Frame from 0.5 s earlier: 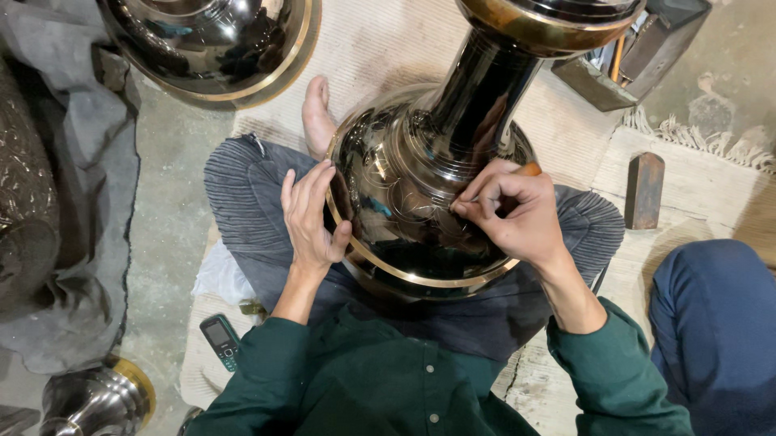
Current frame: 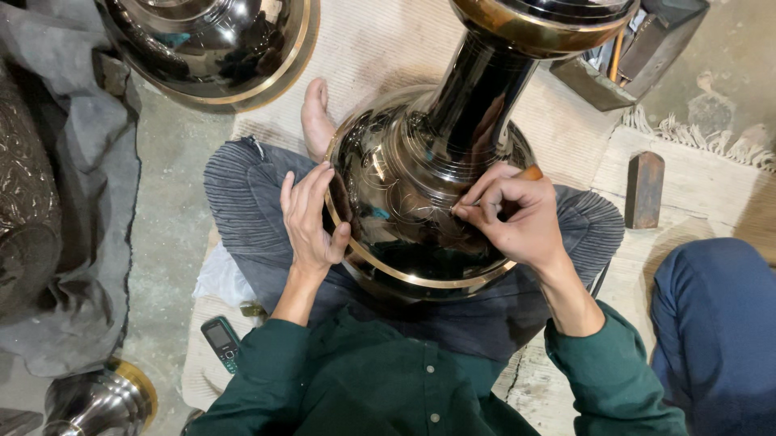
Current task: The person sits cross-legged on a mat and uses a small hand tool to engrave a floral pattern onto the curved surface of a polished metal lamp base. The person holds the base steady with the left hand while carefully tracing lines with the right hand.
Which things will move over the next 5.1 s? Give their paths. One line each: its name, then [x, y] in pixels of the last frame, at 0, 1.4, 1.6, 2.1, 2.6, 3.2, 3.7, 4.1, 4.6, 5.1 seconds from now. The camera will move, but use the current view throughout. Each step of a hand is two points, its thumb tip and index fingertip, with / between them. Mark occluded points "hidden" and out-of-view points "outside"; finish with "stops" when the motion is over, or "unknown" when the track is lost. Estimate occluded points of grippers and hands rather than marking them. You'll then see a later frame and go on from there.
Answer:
small engraving tool with orange handle: [507, 188] [512, 196] [540, 209] [541, 233] [539, 236] [537, 237] [534, 237] [532, 239] stops
right hand: [461, 206]/[490, 221] [468, 218]/[500, 231] [493, 206]/[501, 215] [497, 212]/[505, 213] [495, 213]/[499, 217] [493, 214]/[499, 220] [491, 215]/[494, 223] [487, 217]/[492, 224] [484, 221]/[487, 229] [482, 224]/[485, 232]

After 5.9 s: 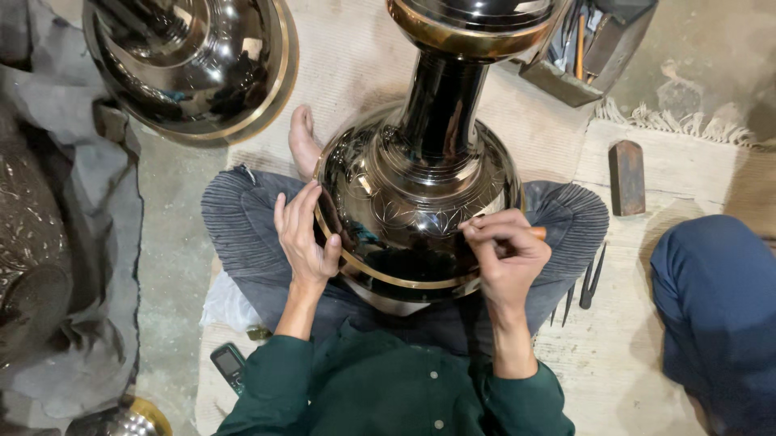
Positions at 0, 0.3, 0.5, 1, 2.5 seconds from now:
polished black metal lamp base with brass rims: [432, 159] [429, 155] [428, 157] [426, 149] [419, 141]
small engraving tool with orange handle: [510, 233] [532, 266] [523, 293] [510, 281] [542, 269]
left hand: [337, 232]/[316, 187] [337, 230]/[313, 185] [335, 234]/[312, 187] [331, 222]/[305, 179] [403, 112]/[379, 54]
right hand: [473, 228]/[473, 235] [503, 260]/[509, 256] [502, 276]/[502, 274] [497, 252]/[486, 265] [514, 242]/[519, 238]

